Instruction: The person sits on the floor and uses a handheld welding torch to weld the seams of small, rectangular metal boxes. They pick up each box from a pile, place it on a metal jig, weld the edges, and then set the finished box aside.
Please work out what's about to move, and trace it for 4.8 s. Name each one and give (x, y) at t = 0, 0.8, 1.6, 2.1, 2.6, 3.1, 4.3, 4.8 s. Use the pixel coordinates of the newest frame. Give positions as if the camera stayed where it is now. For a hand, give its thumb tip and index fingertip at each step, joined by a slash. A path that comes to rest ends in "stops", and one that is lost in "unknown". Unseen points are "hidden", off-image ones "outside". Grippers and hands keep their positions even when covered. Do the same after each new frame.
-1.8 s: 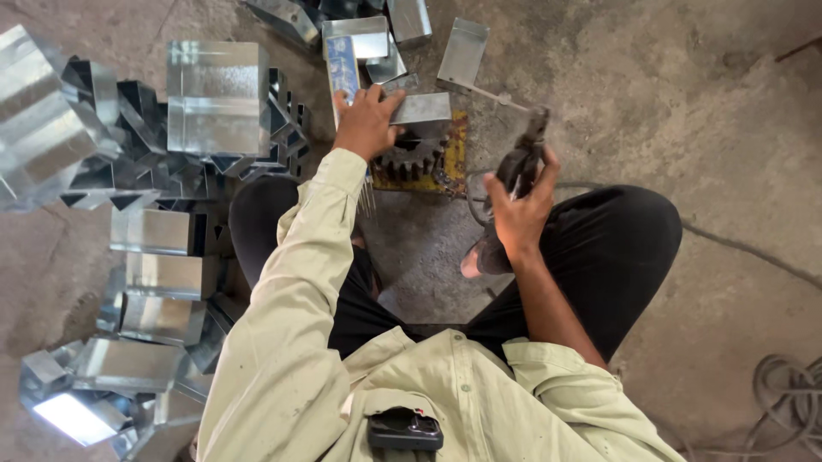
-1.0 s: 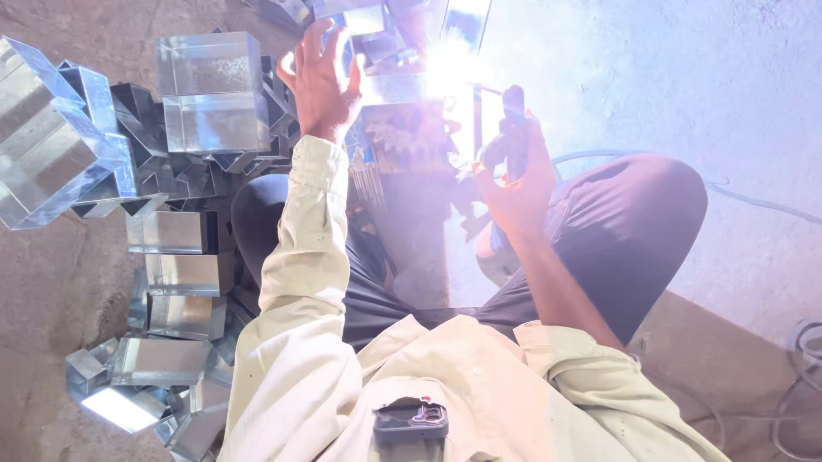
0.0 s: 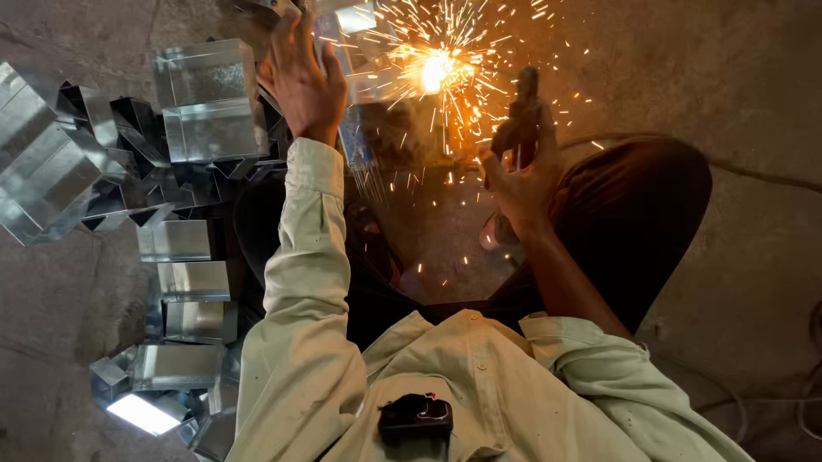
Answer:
black welding electrode holder with rod: (521, 121) (522, 124) (499, 132) (492, 129) (489, 129) (514, 127) stops
rectangular galvanized metal box: (392, 85) (369, 58) (379, 73) (381, 74) (380, 75) (380, 78) (403, 97) (400, 88)
left hand: (329, 46)/(307, 16) (366, 50)/(368, 57) (376, 79)/(381, 80) (378, 77)/(385, 87) (380, 80)/(382, 81) (375, 73)/(394, 81) (413, 88)/(407, 75) (390, 101)/(400, 54)
right hand: (488, 148)/(530, 100) (486, 149)/(539, 97) (470, 160)/(518, 102) (466, 160)/(510, 101) (465, 160)/(509, 106) (478, 152)/(528, 104) (485, 158)/(536, 105) (486, 156)/(537, 102)

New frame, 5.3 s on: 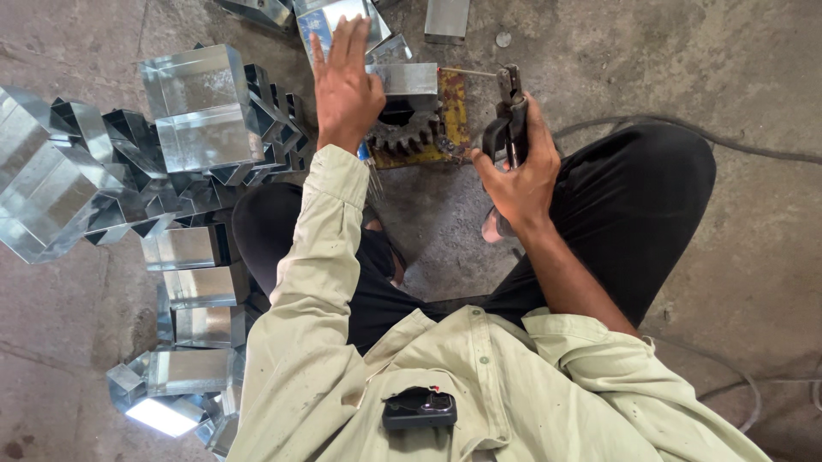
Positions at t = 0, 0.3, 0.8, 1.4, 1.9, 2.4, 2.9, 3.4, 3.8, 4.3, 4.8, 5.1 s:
black welding electrode holder with rod: (510, 118) (512, 115) (523, 108) (526, 105) (512, 116) (501, 119) (502, 118) (518, 111) (531, 105) (522, 116) (512, 123) (509, 125)
rectangular galvanized metal box: (392, 85) (392, 85) (392, 85) (390, 89) (391, 61) (384, 63) (383, 64) (389, 60) (393, 57) (355, 92) hidden hidden
left hand: (362, 75)/(363, 19) (361, 73)/(362, 20) (334, 58)/(322, 3) (394, 101)/(388, 54) (381, 66)/(383, 72) (384, 69)/(392, 84) (349, 67)/(361, 90) (342, 68)/(362, 95) (377, 66)/(391, 72) (352, 64)/(350, 63) (191, 53)/(141, 16) (206, 189)/(197, 180)
right hand: (479, 151)/(526, 91) (479, 150)/(512, 100) (488, 142)/(528, 93) (488, 138)/(538, 82) (478, 146)/(526, 92) (477, 153)/(521, 91) (478, 153)/(509, 102) (482, 144)/(505, 109) (488, 137)/(534, 85) (486, 145)/(536, 89) (481, 151)/(525, 97) (484, 154)/(512, 102)

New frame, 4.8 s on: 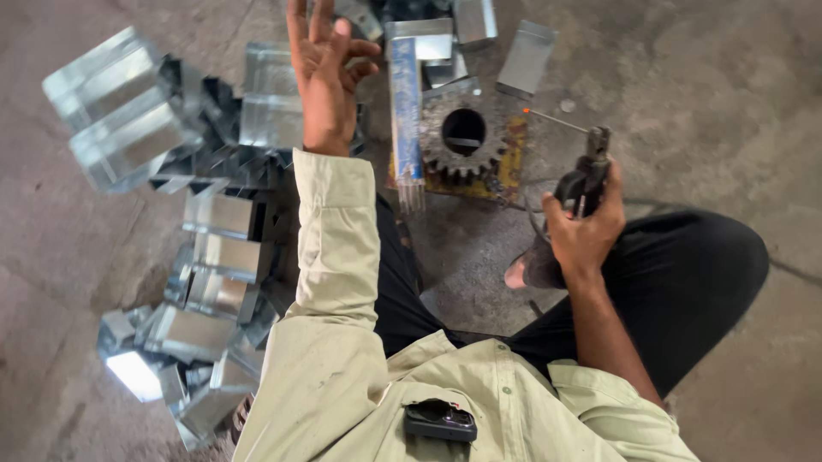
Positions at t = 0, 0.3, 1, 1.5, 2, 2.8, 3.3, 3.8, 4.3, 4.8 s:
black welding electrode holder with rod: (587, 177) (580, 179) (563, 178) (584, 140) (586, 145) (585, 155) (604, 153) (596, 153) (595, 157) (664, 175)
rectangular galvanized metal box: (190, 335) (190, 335) (190, 335) (190, 335) (118, 400) (156, 363) (173, 368) (196, 361) (123, 378) (397, 140)
left hand: (337, 31)/outside (289, 152)/(283, 141) (288, 303)/(251, 304) (278, 316)/(252, 312) (258, 317)/(251, 317) (267, 336)/(258, 343) (286, 327)/(278, 329) (285, 329)/(274, 332) (255, 336)/(256, 322) (402, 66)/(392, 31)
right hand: (549, 194)/(607, 158) (546, 198)/(590, 159) (540, 198)/(572, 160) (567, 164)/(605, 119) (570, 160)/(599, 126) (561, 176)/(592, 133) (581, 170)/(611, 124) (577, 172)/(604, 125) (563, 173)/(595, 140) (620, 179)/(675, 151)

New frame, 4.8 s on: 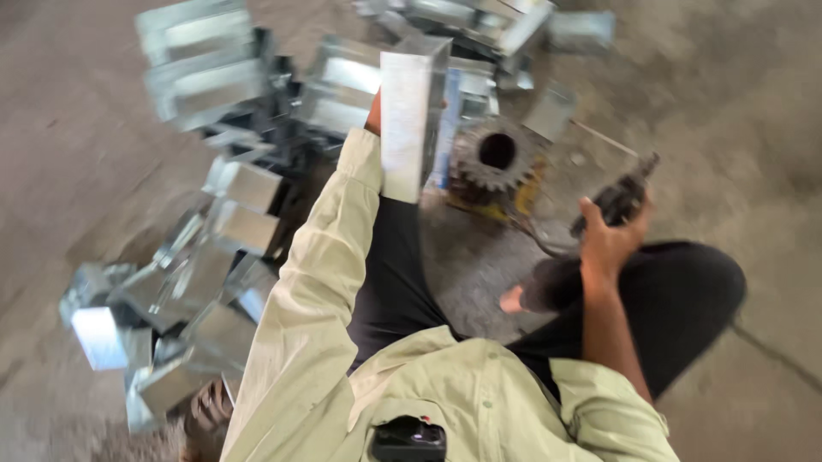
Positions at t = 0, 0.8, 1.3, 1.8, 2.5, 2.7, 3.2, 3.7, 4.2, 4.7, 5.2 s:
black welding electrode holder with rod: (620, 199) (624, 171) (610, 169) (610, 169) (609, 170) (606, 171) (615, 173) (609, 173) (605, 172) (632, 171) (631, 175)
rectangular galvanized metal box: (414, 118) (523, 108) (533, 98) (534, 98) (536, 99) (533, 101) (535, 103) (533, 103) (528, 104) (509, 112) (502, 104)
left hand: (421, 69)/(417, 41) (496, 127)/(522, 88) (494, 148)/(501, 108) (505, 119)/(506, 93) (493, 88)/(493, 57) (490, 87)/(490, 58) (488, 79)/(487, 58) (489, 80)/(487, 58) (488, 82)/(486, 55) (508, 117)/(493, 129) (506, 108)/(504, 101)
right hand: (585, 198)/(630, 180) (582, 181)/(643, 161) (578, 185)/(637, 148) (578, 186)/(637, 150) (577, 188)/(636, 150) (577, 189)/(634, 151) (581, 188)/(641, 154) (578, 191)/(634, 154) (577, 192)/(623, 163) (593, 181)/(656, 152) (590, 185)/(654, 158)

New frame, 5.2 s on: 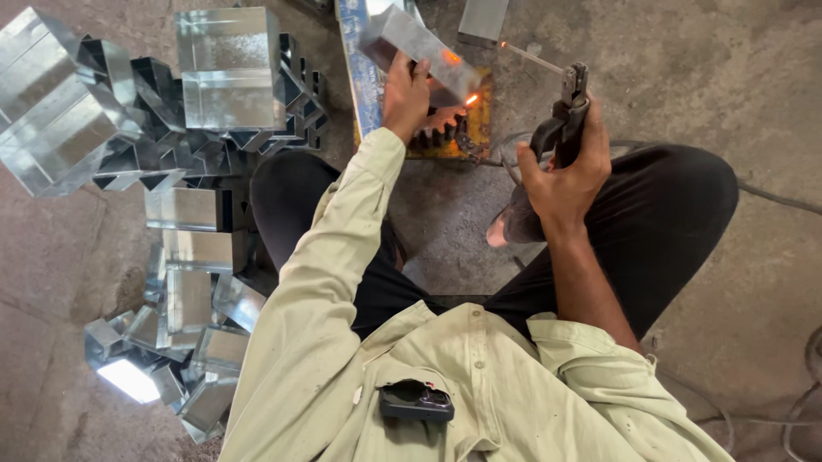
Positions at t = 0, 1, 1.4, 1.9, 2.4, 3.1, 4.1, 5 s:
black welding electrode holder with rod: (566, 119) (547, 122) (546, 121) (551, 119) (549, 116) (559, 116) (566, 118) (543, 120)
rectangular galvanized metal box: (419, 58) (432, 79) (438, 79) (438, 79) (438, 79) (435, 82) (430, 79) (425, 65)
left hand: (426, 60)/(422, 50) (429, 62)/(427, 55) (403, 41)/(401, 35) (396, 34)/(395, 32) (395, 35)/(397, 33) (435, 103)/(425, 58) (425, 83)/(413, 44) (422, 94)/(429, 81)
right hand: (526, 142)/(587, 93) (507, 143)/(562, 97) (509, 144)/(559, 100) (512, 141)/(561, 97) (510, 143)/(546, 104) (515, 138)/(558, 104) (522, 136)/(571, 104) (504, 143)/(565, 108)

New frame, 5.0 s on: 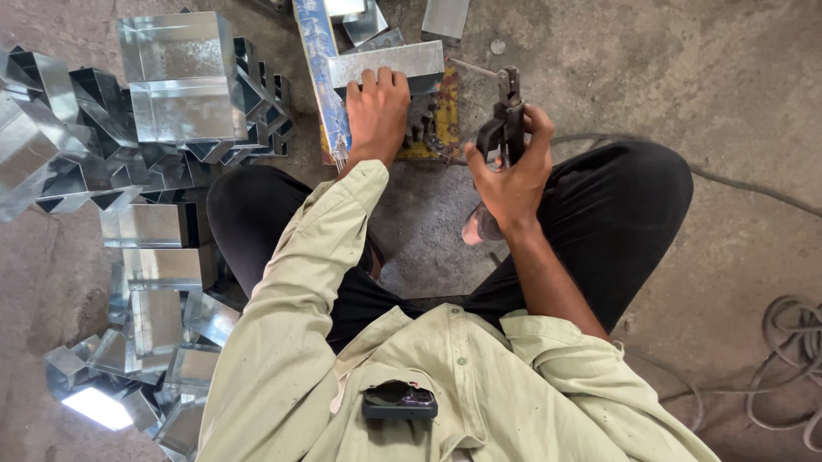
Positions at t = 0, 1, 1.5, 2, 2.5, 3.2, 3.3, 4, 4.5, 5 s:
black welding electrode holder with rod: (506, 119) (513, 115) (523, 111) (529, 112) (531, 112) (517, 110) (513, 110) (515, 110) (524, 108) (518, 109)
rectangular galvanized metal box: (387, 69) (390, 70) (396, 64) (396, 68) (389, 61) (398, 77) (401, 78) stops
left hand: (387, 98)/(393, 84) (398, 100)/(398, 81) (407, 104)/(407, 89) (428, 96)/(414, 82) (392, 58)/(388, 50) (390, 61)/(390, 49) (388, 56)/(386, 41) (369, 43)/(364, 30) (366, 41)/(361, 33) (369, 42)/(366, 37)
right hand: (470, 143)/(526, 107) (479, 139)/(527, 102) (491, 140)/(530, 107) (492, 132)/(547, 98) (492, 133)/(551, 98) (477, 135)/(533, 97) (475, 134)/(532, 96) (476, 137)/(522, 96) (485, 131)/(541, 93) (480, 131)/(531, 94)

